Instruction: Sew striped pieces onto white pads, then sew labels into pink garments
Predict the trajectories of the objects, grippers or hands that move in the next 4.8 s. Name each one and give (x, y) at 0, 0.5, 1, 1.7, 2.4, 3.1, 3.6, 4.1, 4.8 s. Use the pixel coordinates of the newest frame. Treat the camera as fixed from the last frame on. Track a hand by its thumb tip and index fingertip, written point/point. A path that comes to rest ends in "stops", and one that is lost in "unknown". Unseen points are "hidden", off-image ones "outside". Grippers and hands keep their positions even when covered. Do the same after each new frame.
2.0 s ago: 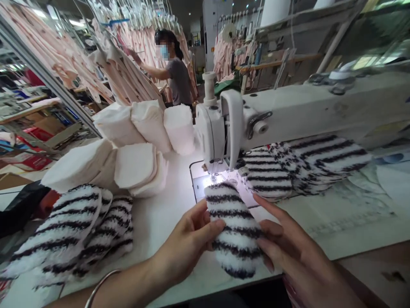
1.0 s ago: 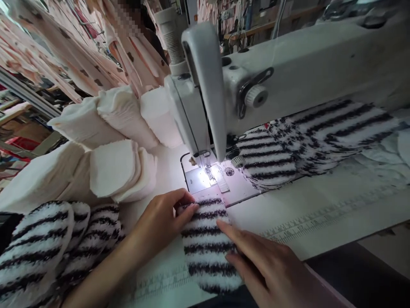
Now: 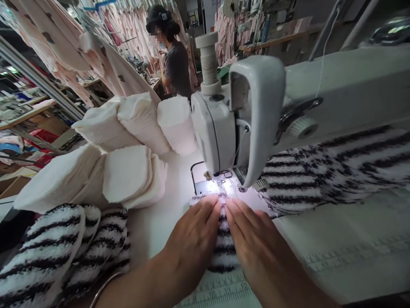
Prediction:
black-and-white striped fleece piece: (222, 235) (222, 225) (218, 221) (209, 199) (201, 192) (208, 202) (209, 208) (218, 205) (207, 189)
left hand: (216, 225)/(225, 207) (215, 215)/(223, 197) (214, 241)/(226, 233) (209, 214)/(220, 208) (204, 207)/(214, 197) (203, 206)/(213, 198) (202, 215)/(214, 208) (215, 219)/(226, 210) (217, 219)/(225, 213)
right hand: (246, 231)/(226, 208) (243, 221)/(219, 203) (266, 276)/(233, 244) (246, 241)/(217, 219) (251, 210)/(223, 200) (247, 221)/(220, 207) (245, 229)/(219, 209) (274, 235)/(237, 210) (256, 230)/(227, 209)

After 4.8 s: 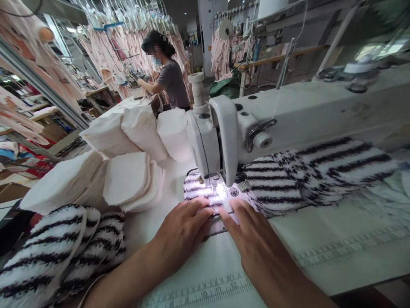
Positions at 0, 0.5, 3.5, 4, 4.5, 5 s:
black-and-white striped fleece piece: (201, 193) (190, 176) (207, 279) outside (61, 262) (41, 246)
white oval pad: (126, 177) (126, 177) (126, 177) (126, 177) (126, 182) (185, 251)
left hand: (209, 221)/(217, 215) (199, 200)/(207, 197) (157, 295)/(193, 269) unknown

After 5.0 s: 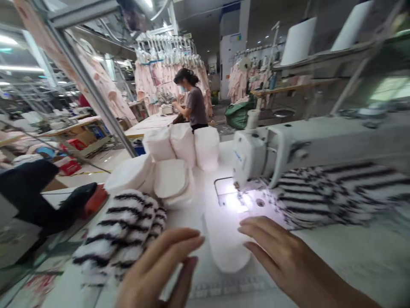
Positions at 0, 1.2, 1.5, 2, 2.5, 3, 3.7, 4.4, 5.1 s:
black-and-white striped fleece piece: (304, 197) (245, 231) (242, 240) (241, 240) (246, 236) (247, 232) (243, 222) stops
right hand: (259, 227)/(245, 224) (272, 244)/(260, 227) (267, 245)/(254, 229) (268, 250)/(250, 227) (275, 241)/(258, 223) (271, 232)/(249, 213) (290, 227)/(261, 213) (284, 234)/(265, 224) (285, 239)/(263, 228)

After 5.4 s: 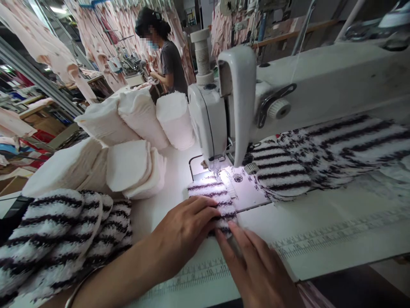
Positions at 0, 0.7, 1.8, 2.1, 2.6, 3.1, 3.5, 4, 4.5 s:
black-and-white striped fleece piece: (215, 204) (206, 188) (197, 180) (196, 182) (204, 195) (215, 193) (209, 190) (204, 177) (194, 165)
left hand: (216, 222)/(224, 216) (204, 200)/(210, 197) (203, 195)/(211, 188) (200, 195)/(210, 187) (201, 199)/(214, 191) (211, 200)/(218, 189) (218, 216)/(227, 209) (214, 202)/(223, 197) (206, 189)/(214, 180)
right hand: (243, 260)/(220, 233) (238, 224)/(212, 207) (235, 216)/(213, 192) (237, 215)/(213, 194) (240, 214)/(215, 192) (246, 196)/(220, 188) (266, 231)/(230, 205) (247, 205)/(223, 195) (244, 210)/(216, 192)

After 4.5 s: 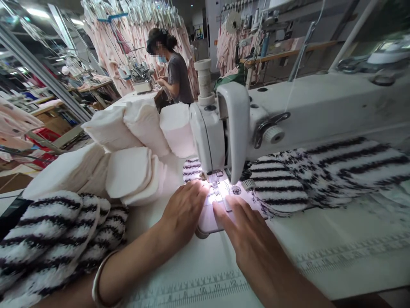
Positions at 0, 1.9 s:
black-and-white striped fleece piece: (193, 175) outside
left hand: (203, 201)/(213, 192) outside/(187, 303)
right hand: (242, 225)/(214, 205) (159, 254)/(177, 274)

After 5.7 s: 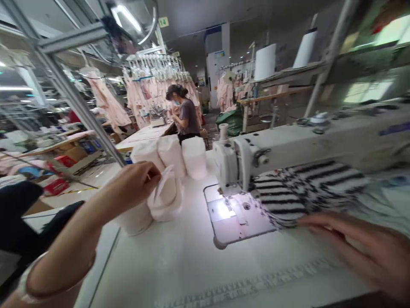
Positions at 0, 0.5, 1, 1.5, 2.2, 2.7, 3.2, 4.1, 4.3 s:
black-and-white striped fleece piece: (281, 200) (281, 200) (281, 195) (266, 247) (217, 264) (217, 265) (222, 262) (231, 232) (232, 230)
white oval pad: (165, 184) (236, 273) (236, 273) (236, 273) (226, 295) (232, 291) (231, 283) (232, 243) (234, 244)
left hand: (160, 181)/(158, 186) (284, 247)/(285, 254) (279, 210)/(291, 215) (263, 252)/(268, 236) (211, 238)/(207, 237) (208, 230)/(203, 239) (210, 241)/(219, 229) (222, 224)/(233, 210) (220, 225)/(230, 213)

